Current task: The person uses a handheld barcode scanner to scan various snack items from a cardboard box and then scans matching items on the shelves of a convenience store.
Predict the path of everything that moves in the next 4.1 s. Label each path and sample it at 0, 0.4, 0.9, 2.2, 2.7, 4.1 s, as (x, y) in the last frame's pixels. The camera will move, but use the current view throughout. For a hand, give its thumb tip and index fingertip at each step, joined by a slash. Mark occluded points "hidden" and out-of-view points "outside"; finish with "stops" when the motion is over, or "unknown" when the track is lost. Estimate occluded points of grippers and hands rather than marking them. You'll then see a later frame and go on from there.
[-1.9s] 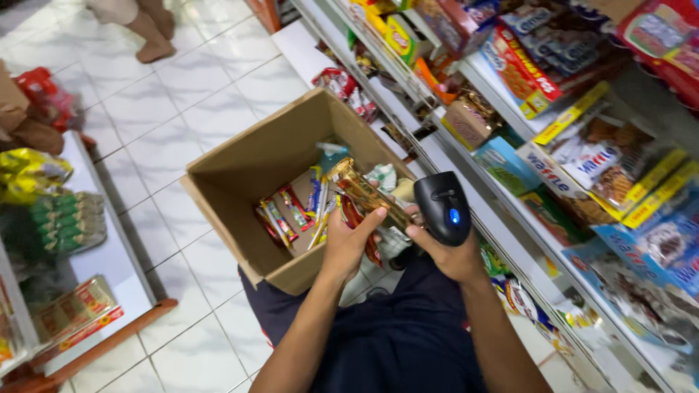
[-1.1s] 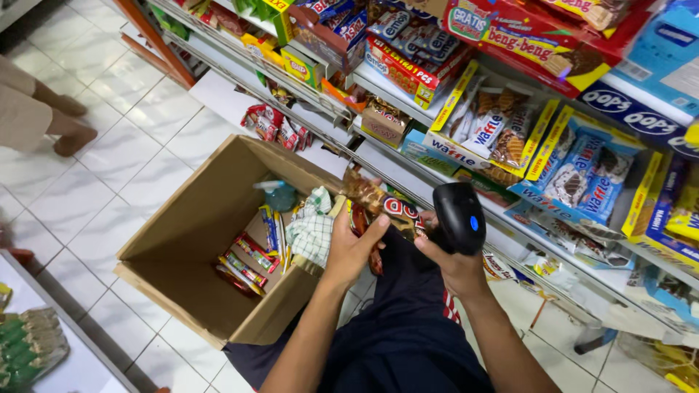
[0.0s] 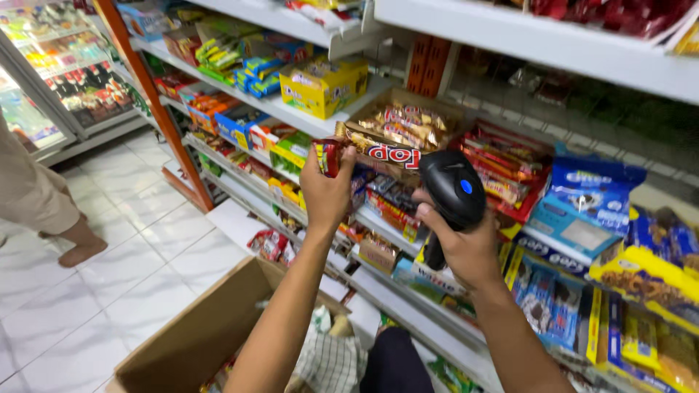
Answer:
black handheld barcode scanner: (451, 191) (441, 148) (416, 233) (490, 372) (523, 381) outside
gold Top chocolate bar: (382, 151) (395, 140) stops
red Beng-Beng bar: (329, 158) (347, 127) (370, 222) (439, 310) (462, 327) (534, 344)
left hand: (351, 148)/(342, 148) (364, 128)/(351, 104) (368, 197)/(378, 194) (450, 312)/(446, 297) (478, 336)/(470, 317) (487, 319)/(482, 328)
right hand: (424, 212)/(429, 190) (421, 159)/(421, 141) (391, 251)/(399, 233) (467, 383)/(476, 368) (497, 385)/(502, 367) (597, 385)/(638, 381)

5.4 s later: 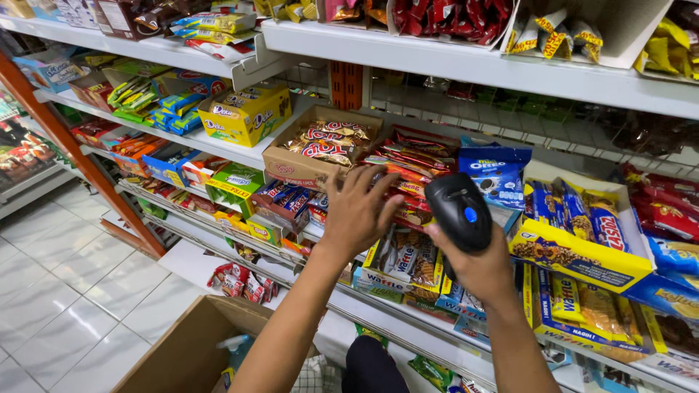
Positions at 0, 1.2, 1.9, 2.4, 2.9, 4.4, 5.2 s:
black handheld barcode scanner: (459, 212) (261, 331) (221, 377) (220, 383) (218, 368) (214, 380) (223, 353)
bunch of red Beng-Beng bars: hidden hidden outside outside outside outside (232, 390)
open cardboard box: (202, 351) (202, 351) (204, 392) (209, 380) (207, 381) (211, 384) (219, 386)
left hand: (401, 199)/(393, 174) (228, 360)/(223, 350) outside outside outside outside (238, 392)/outside
right hand: (431, 233)/(439, 223) (255, 362)/(256, 340) (240, 379)/(222, 372) (238, 383)/(215, 380) (233, 377)/(213, 367) (222, 391)/(212, 380) (231, 373)/(230, 359)

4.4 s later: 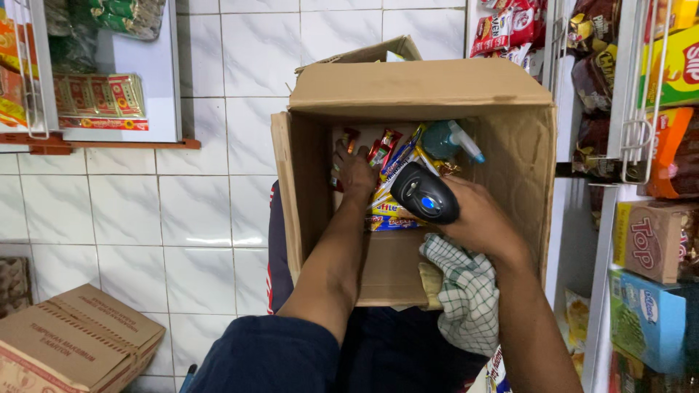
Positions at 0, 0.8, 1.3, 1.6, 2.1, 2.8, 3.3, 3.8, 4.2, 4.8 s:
black handheld barcode scanner: (424, 194) (458, 180) (570, 225) (571, 325) (539, 373) (543, 369) (456, 351) (469, 361) (523, 369) (596, 371)
bunch of red Beng-Beng bars: (352, 151) (393, 154) (472, 195) (487, 286) (471, 349) (449, 271) (460, 260) (463, 274) (458, 313) (488, 322)
open cardboard box: (413, 183) (414, 194) (417, 204) stops
left hand: (379, 169)/(367, 151) (398, 169)/(389, 158) (495, 185)/(490, 171) (521, 295)/(522, 251) (497, 353)/(503, 327) (416, 260)/(437, 250) (420, 257)/(435, 248) (427, 267)/(438, 259) (447, 285)/(459, 293) (457, 305)/(457, 245)
right hand: (419, 217)/(422, 191) (444, 212)/(454, 192) (512, 255)/(541, 230) (488, 334)/(526, 311) (469, 372)/(502, 349) (493, 371)/(541, 364) (416, 367)/(421, 351) (425, 377)/(433, 356) (476, 372)/(512, 349) (526, 351)/(569, 337)

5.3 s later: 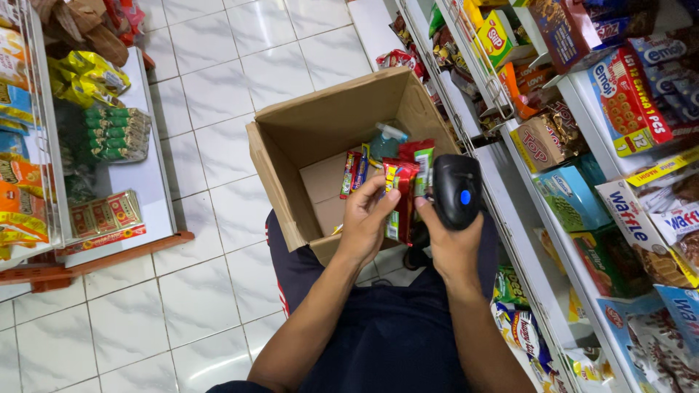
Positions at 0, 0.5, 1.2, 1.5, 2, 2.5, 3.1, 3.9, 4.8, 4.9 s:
black handheld barcode scanner: (457, 191) (431, 205) (459, 185) (459, 184) (431, 215) (450, 200) (505, 199) (442, 211) (443, 208) (427, 209)
bunch of red Beng-Beng bars: (404, 196) (372, 174) (379, 185) (376, 185) (358, 176) (354, 180) (378, 182) (379, 172) (376, 174) (364, 171)
white and green checkered cloth: (430, 206) (430, 206) (430, 206) (430, 206) (430, 206) (420, 193) (437, 185) (404, 188) (411, 186) (395, 205)
left hand: (395, 193)/(402, 181) (370, 171)/(361, 161) (383, 191)/(380, 177) (386, 190)/(385, 179) (368, 174)/(365, 164) (363, 177)/(357, 169) (366, 165)/(377, 176) (390, 179)/(386, 162) (392, 185)/(396, 171) (380, 178)/(381, 166)
right hand: (419, 202)/(431, 191) (399, 225)/(411, 204) (420, 202)/(438, 175) (416, 202)/(436, 173) (407, 237)/(413, 229) (424, 207)/(449, 194) (457, 201)/(479, 182) (406, 224)/(421, 211) (404, 219)/(415, 206) (398, 227)/(412, 213)

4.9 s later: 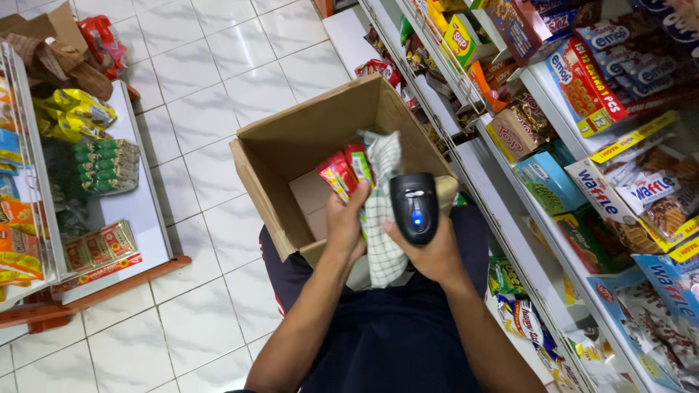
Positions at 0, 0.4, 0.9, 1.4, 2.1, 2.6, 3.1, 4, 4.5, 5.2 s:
black handheld barcode scanner: (414, 207) (418, 203) (447, 201) (511, 208) outside outside outside outside outside (488, 139)
bunch of red Beng-Beng bars: (348, 178) (360, 183) (377, 203) (448, 203) (614, 201) outside outside outside outside hidden
white and green checkered cloth: (382, 207) (402, 175) (415, 190) (418, 224) stops
left hand: (364, 183)/(366, 171) (379, 189)/(379, 177) (381, 189)/(382, 180) (461, 206)/(462, 196) (631, 216)/outside outside outside outside outside (448, 150)/(456, 127)
right hand: (387, 228)/(400, 214) (401, 214)/(418, 197) (436, 217)/(448, 190) (466, 217)/(483, 198) (680, 261)/outside outside outside outside outside (450, 154)/(469, 139)

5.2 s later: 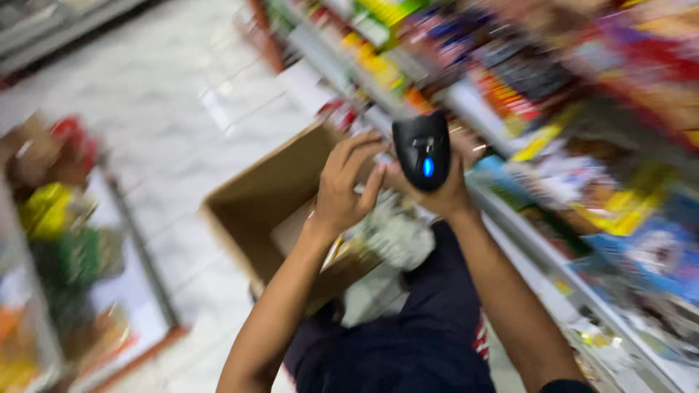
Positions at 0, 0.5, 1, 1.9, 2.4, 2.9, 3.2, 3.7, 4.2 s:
black handheld barcode scanner: (422, 151) (305, 169) (321, 187) (316, 179) (316, 179) (316, 183) (319, 180) (320, 152) (380, 141)
open cardboard box: (300, 218) (280, 202) (290, 193) (289, 192) (291, 195) (294, 194) (293, 201) (286, 202) (286, 202)
yellow and white snack bars: (326, 227) (326, 227) (326, 227) (326, 227) (322, 215) (326, 227) (325, 220) (306, 184) (319, 195)
small red and green snack bar: (308, 209) (308, 209) (307, 200) (281, 218) stops
left hand: (381, 166)/(382, 146) (289, 192)/(287, 186) (312, 210)/(300, 204) (317, 210)/(310, 204) (319, 221)/(316, 215) (324, 246)/(318, 237) (324, 237)/(320, 234) (306, 206)/(302, 212) (327, 222)/(332, 214)
right hand: (392, 168)/(406, 153) (312, 189)/(307, 168) (334, 197)/(323, 187) (319, 196)/(315, 179) (319, 197)/(314, 180) (323, 197)/(317, 183) (321, 197)/(318, 181) (315, 178)/(324, 160) (355, 166)/(362, 144)

